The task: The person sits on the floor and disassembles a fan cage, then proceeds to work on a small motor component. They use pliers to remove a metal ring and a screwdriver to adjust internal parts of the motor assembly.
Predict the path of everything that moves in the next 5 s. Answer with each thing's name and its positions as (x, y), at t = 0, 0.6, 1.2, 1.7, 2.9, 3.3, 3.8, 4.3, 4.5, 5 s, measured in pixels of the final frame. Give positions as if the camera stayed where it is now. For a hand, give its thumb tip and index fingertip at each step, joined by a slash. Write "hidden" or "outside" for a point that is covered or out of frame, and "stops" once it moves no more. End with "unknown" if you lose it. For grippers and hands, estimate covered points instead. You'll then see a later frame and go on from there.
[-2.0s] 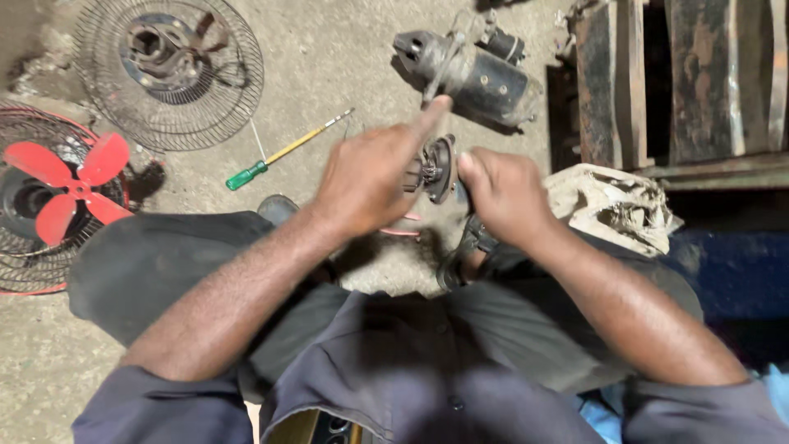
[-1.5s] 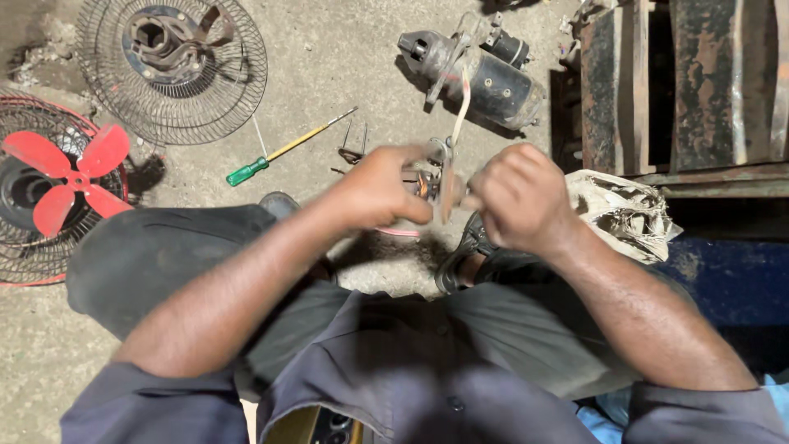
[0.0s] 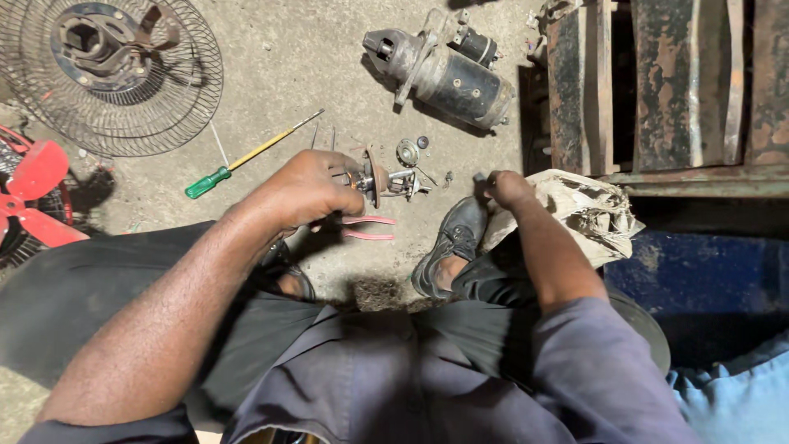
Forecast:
small motor armature with steel shaft: (350, 180) (351, 185) (386, 212) (385, 227) (395, 211) (393, 207) (401, 238) (371, 274) (358, 264) (332, 245)
round metal motor end cap with wires: (372, 179) (374, 180) (414, 201) (426, 210) (430, 204) (427, 200) (433, 229) (400, 260) (414, 250) (425, 243)
dark gray sandpaper strip: (481, 185) (465, 157) (469, 147) stops
left hand: (353, 209)/(357, 181) (359, 212)/(360, 178) (412, 245)/(398, 223) (406, 215)/(410, 224) (408, 229)/(413, 207) (401, 225)/(410, 204) (406, 246)/(413, 236) (374, 270)/(384, 269) (365, 266)/(378, 261) (348, 230)/(365, 217)
right hand: (484, 193)/(489, 184) (465, 179)/(466, 160) (404, 272)/(402, 181) (411, 254)/(410, 184) (418, 246)/(415, 181) (409, 249)/(411, 179) (415, 272)/(416, 205) (395, 287)/(383, 239) (401, 278)/(395, 229) (427, 268)/(415, 218)

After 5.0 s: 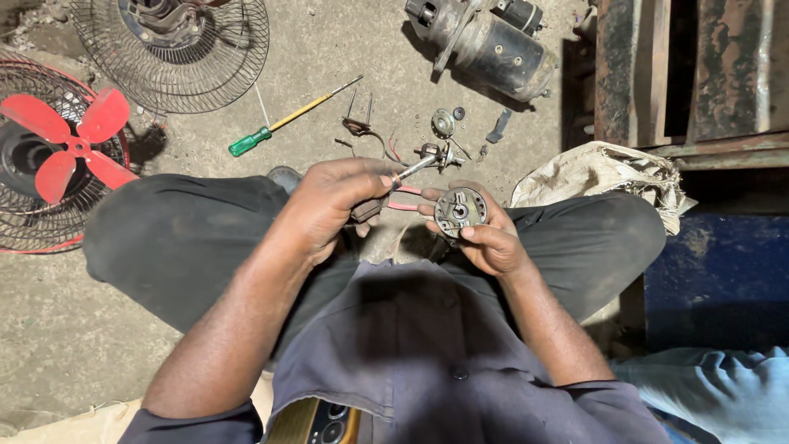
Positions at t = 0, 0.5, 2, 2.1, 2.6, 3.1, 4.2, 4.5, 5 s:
small motor armature with steel shaft: (372, 201) (378, 134) (457, 113) (473, 134) (441, 174) (428, 178) (420, 186) (423, 184) (428, 187)
round metal motor end cap with wires: (460, 212) (479, 118) hidden hidden (398, 101) stops
left hand: (388, 185)/(403, 175) (399, 121)/(408, 106) (459, 92)/(474, 87) (480, 123)/(491, 100) (461, 204)/(451, 150) (422, 185)/(427, 158) (442, 205)/(421, 161) (443, 207)/(423, 156) (432, 211)/(424, 162)
right hand: (464, 231)/(451, 182) (478, 125)/(480, 102) (497, 98)/(490, 72) (500, 125)/(502, 93) (474, 178)/(475, 154) (447, 182)/(442, 161) (442, 197)/(438, 174) (442, 196)/(436, 175) (449, 195)/(445, 175)

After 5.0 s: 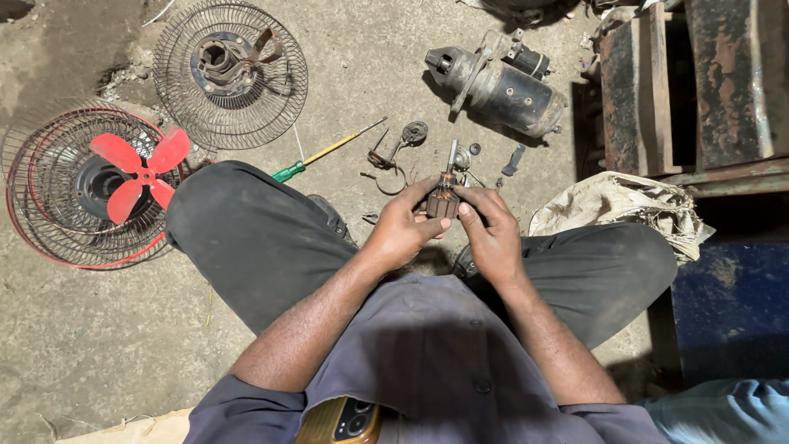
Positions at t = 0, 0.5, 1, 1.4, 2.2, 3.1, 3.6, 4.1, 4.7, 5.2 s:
small motor armature with steel shaft: (443, 201) (444, 204) (445, 205) (443, 205) (435, 196) (402, 169) (403, 168) (412, 179) (418, 186) (424, 189)
dark gray sandpaper strip: (513, 160) (513, 160) (513, 160) (513, 160) (513, 160) (514, 163) (472, 129) (453, 179) (464, 203) (455, 207)
left hand: (447, 224)/(439, 180) (446, 221)/(444, 183) (449, 221)/(450, 186) (452, 226)/(445, 182) (444, 215)/(435, 166) (413, 187)/(395, 151) (416, 188)/(404, 152) (422, 198)/(415, 162) (425, 210)/(425, 169) (422, 214)/(433, 173)
right hand: (461, 207)/(458, 190) (461, 209)/(458, 190) (463, 208)/(461, 191) (460, 209)/(461, 193) (466, 200)/(470, 180) (502, 165)/(512, 168) (486, 144)/(478, 133) (466, 196)/(452, 176) (475, 194)/(470, 177) (459, 199)/(458, 178)

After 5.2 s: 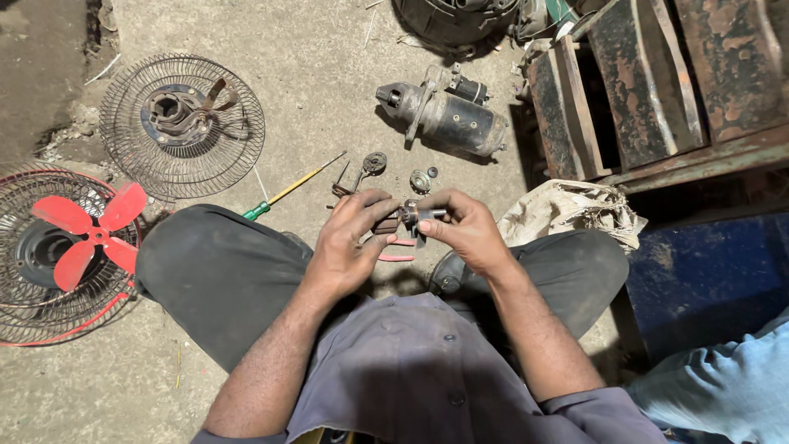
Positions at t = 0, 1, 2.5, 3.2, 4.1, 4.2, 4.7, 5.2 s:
small motor armature with steel shaft: (388, 218) (392, 234) (392, 226) (392, 240) (399, 244) (408, 243) stops
dark gray sandpaper strip: (420, 232) hidden (416, 224) (424, 219) (441, 251) (449, 256) (449, 253) (448, 249)
left hand: (390, 242)/(395, 202) (389, 222)/(398, 221) (396, 217)/(395, 218) (376, 229)/(410, 251) (399, 262)/(396, 230) (406, 260)/(409, 228) (401, 231)/(408, 248) (418, 259)/(404, 233)
right hand: (422, 224)/(420, 205) (434, 230)/(427, 218) (431, 230)/(432, 225) (439, 238)/(431, 225) (438, 237)/(436, 237) (439, 236)/(438, 244) (446, 241)/(441, 224) (444, 243)/(443, 241)

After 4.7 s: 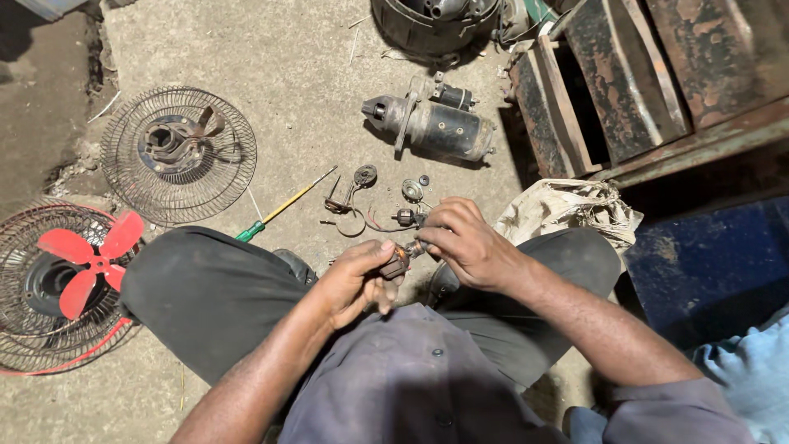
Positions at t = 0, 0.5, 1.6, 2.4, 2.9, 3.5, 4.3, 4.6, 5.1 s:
small motor armature with steel shaft: (393, 260) (392, 258) (385, 262) (377, 268) (384, 264) (373, 271) (382, 253) (378, 265) (378, 260)
dark gray sandpaper strip: (434, 262) (434, 259) (414, 281) (413, 285) (415, 282) (408, 287) (449, 271) hidden hidden
left hand: (385, 244)/(394, 260) (402, 271)/(389, 246) (390, 279)/(382, 246) (385, 250)/(387, 256) (376, 245)/(394, 261) (385, 249)/(391, 257) (380, 272)/(378, 244) (386, 257)/(390, 242) (381, 248)/(385, 247)
right hand: (428, 251)/(421, 235) (429, 253)/(428, 251) (418, 267)/(415, 254) (414, 271)/(427, 264) (425, 274)/(428, 260) (415, 272)/(422, 261) (439, 256)/(445, 269) (416, 272)/(427, 261) (420, 267)/(428, 261)

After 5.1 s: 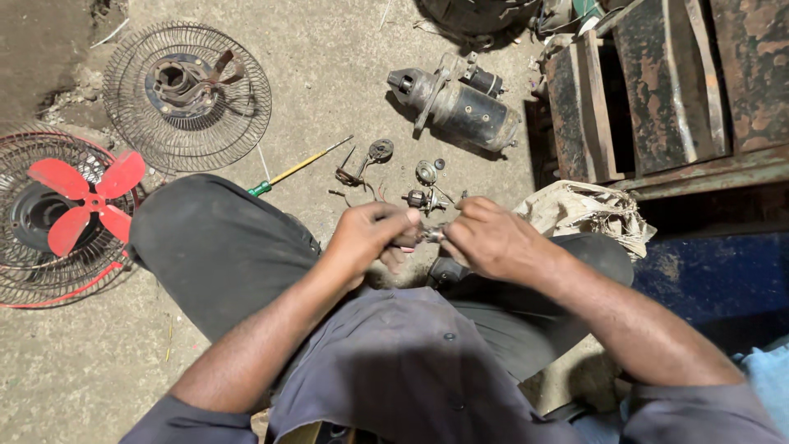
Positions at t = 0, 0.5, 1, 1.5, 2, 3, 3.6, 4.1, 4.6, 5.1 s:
small motor armature with steel shaft: (408, 234) (402, 240) (409, 228) (405, 227) (400, 217) (380, 183) (390, 196) (396, 203) (397, 204) (391, 216)
dark gray sandpaper strip: hidden hidden (449, 258) (448, 248) (446, 238) hidden (416, 221) (420, 228) (413, 235) (411, 237)
left hand: (414, 222)/(416, 222) (408, 224)/(414, 219) (412, 241)/(412, 217) (407, 239)/(407, 221) (404, 239)/(408, 207) (367, 178)/(388, 178) (405, 209)/(393, 179) (422, 214)/(409, 190) (419, 217)/(412, 198) (410, 207)/(405, 208)
right hand: (451, 246)/(460, 242) (445, 252)/(453, 242) (445, 235)/(453, 244) (445, 227)/(448, 244) (441, 219)/(439, 242) (752, 100)/(732, 100) (427, 219)/(431, 203) (434, 212)/(431, 213) (425, 222)/(427, 224) (418, 235)/(421, 226)

